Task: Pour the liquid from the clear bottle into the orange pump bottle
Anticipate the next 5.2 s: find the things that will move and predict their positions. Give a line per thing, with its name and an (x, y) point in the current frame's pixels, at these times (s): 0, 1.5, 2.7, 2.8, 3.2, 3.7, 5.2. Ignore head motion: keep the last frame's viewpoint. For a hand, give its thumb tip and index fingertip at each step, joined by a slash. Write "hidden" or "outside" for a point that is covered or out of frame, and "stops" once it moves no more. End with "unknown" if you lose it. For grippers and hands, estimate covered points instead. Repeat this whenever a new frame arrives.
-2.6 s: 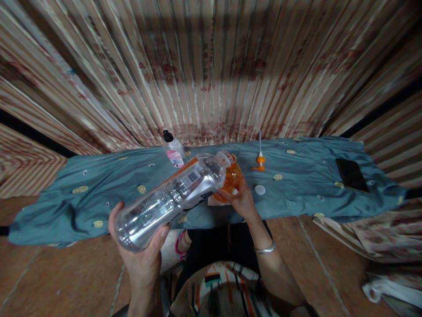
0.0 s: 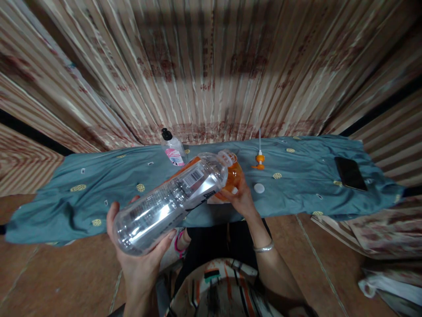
left hand: (178, 227)/(115, 201) (178, 228)/(113, 202) (180, 230)/(114, 206) (180, 230)/(115, 206) (180, 229)/(115, 207) (180, 230)/(116, 210) (180, 228)/(120, 205)

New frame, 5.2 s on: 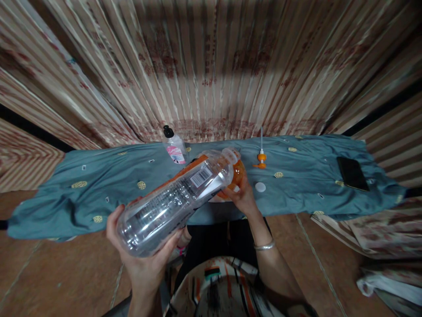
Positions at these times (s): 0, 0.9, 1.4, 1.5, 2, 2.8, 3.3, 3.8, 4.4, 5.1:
left hand: (182, 225)/(122, 202) (177, 223)/(114, 200) (175, 227)/(112, 197) (175, 227)/(111, 198) (171, 228)/(123, 203) (168, 231)/(126, 207) (171, 229)/(128, 205) (169, 230)/(130, 205) (175, 227)/(132, 202) (170, 228)/(132, 200)

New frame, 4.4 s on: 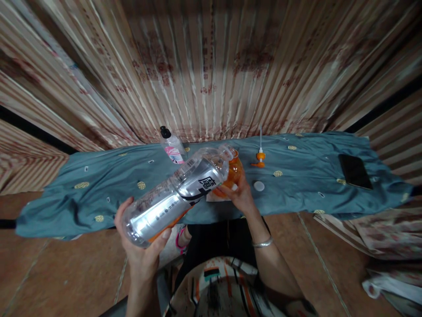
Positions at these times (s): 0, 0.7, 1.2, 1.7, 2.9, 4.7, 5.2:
left hand: (171, 226)/(129, 202) (166, 227)/(130, 199) (168, 228)/(126, 201) (167, 230)/(123, 203) (165, 226)/(125, 200) (154, 218)/(125, 192) (155, 218)/(125, 193)

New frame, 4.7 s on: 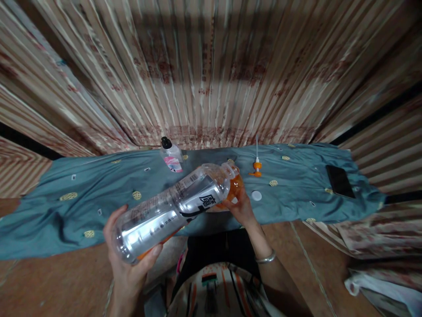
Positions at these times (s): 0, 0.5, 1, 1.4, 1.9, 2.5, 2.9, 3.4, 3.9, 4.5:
right hand: (215, 198)/(227, 180) (216, 197)/(226, 180) (215, 197)/(225, 181) (215, 199)/(226, 177) (218, 196)/(227, 170) (217, 194)/(228, 171) stops

